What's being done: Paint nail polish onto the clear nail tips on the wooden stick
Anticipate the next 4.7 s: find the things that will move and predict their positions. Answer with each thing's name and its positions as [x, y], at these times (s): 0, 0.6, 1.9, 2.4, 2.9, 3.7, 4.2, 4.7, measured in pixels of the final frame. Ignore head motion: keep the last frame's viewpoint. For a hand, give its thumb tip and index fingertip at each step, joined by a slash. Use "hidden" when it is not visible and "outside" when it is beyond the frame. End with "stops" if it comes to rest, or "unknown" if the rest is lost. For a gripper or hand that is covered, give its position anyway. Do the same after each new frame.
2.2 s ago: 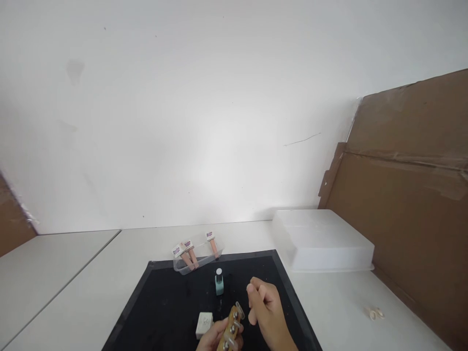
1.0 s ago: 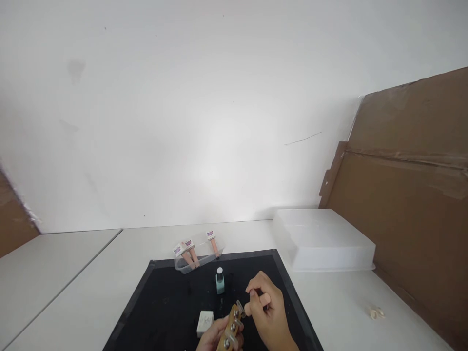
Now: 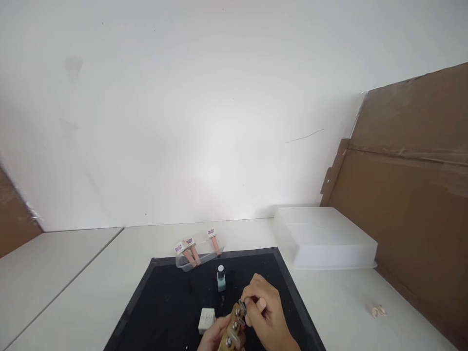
nail polish brush with pink cap: [255, 310] [252, 307] [254, 310] [254, 312] [245, 315] [246, 312] [253, 318] [252, 319]
right hand: [250, 297]/[244, 311] [245, 294]/[235, 300] [246, 295]/[238, 302] [244, 293]/[239, 304] [236, 302]/[228, 311] [242, 296]/[231, 301] [247, 290]/[244, 318] [245, 294]/[245, 322]

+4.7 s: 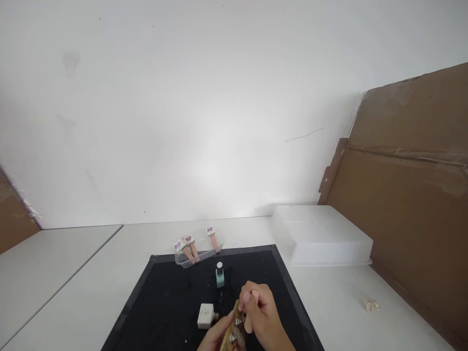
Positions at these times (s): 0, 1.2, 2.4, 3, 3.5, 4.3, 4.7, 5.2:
nail polish brush with pink cap: [251, 312] [250, 313] [251, 314] [250, 307] [249, 301] [248, 299] [250, 313] [249, 297]
right hand: [244, 288]/[244, 314] [245, 290]/[242, 317] [244, 290]/[251, 322] [248, 287]/[246, 317] [246, 287]/[242, 308] [246, 288]/[240, 307] [240, 288]/[253, 320] [247, 286]/[239, 301]

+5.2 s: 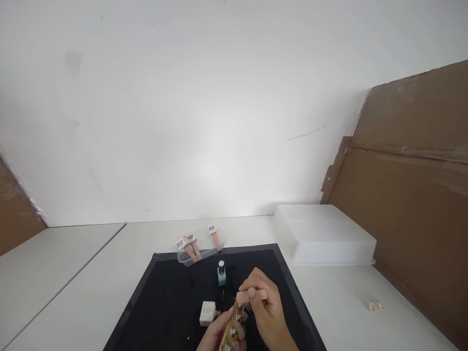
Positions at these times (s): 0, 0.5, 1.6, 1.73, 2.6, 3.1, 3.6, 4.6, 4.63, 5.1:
nail polish brush with pink cap: [250, 296] [251, 307] [249, 298] [250, 299] [250, 312] [251, 307] stops
right hand: [248, 285]/[240, 299] [248, 285]/[249, 316] [247, 282]/[244, 304] [249, 280]/[245, 305] [241, 287]/[256, 316] [244, 283]/[252, 315] [240, 284]/[247, 314] [245, 280]/[248, 312] [244, 280]/[247, 311] [238, 283]/[247, 314]

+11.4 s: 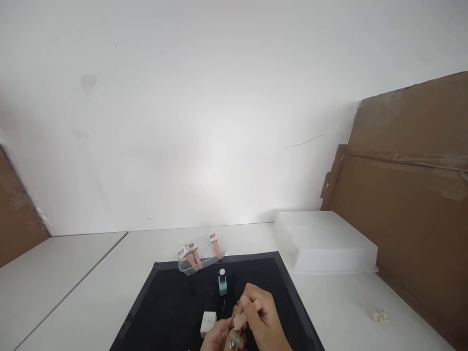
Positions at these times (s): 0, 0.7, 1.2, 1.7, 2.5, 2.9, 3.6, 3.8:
nail polish brush with pink cap: [247, 314] [252, 315] [249, 317] [255, 301] [253, 309] stops
right hand: [241, 293]/[246, 319] [243, 291]/[256, 320] [239, 294]/[254, 318] [251, 279]/[256, 306] [245, 287]/[243, 298] [250, 282]/[249, 303] [249, 281]/[250, 300] [247, 283]/[245, 294]

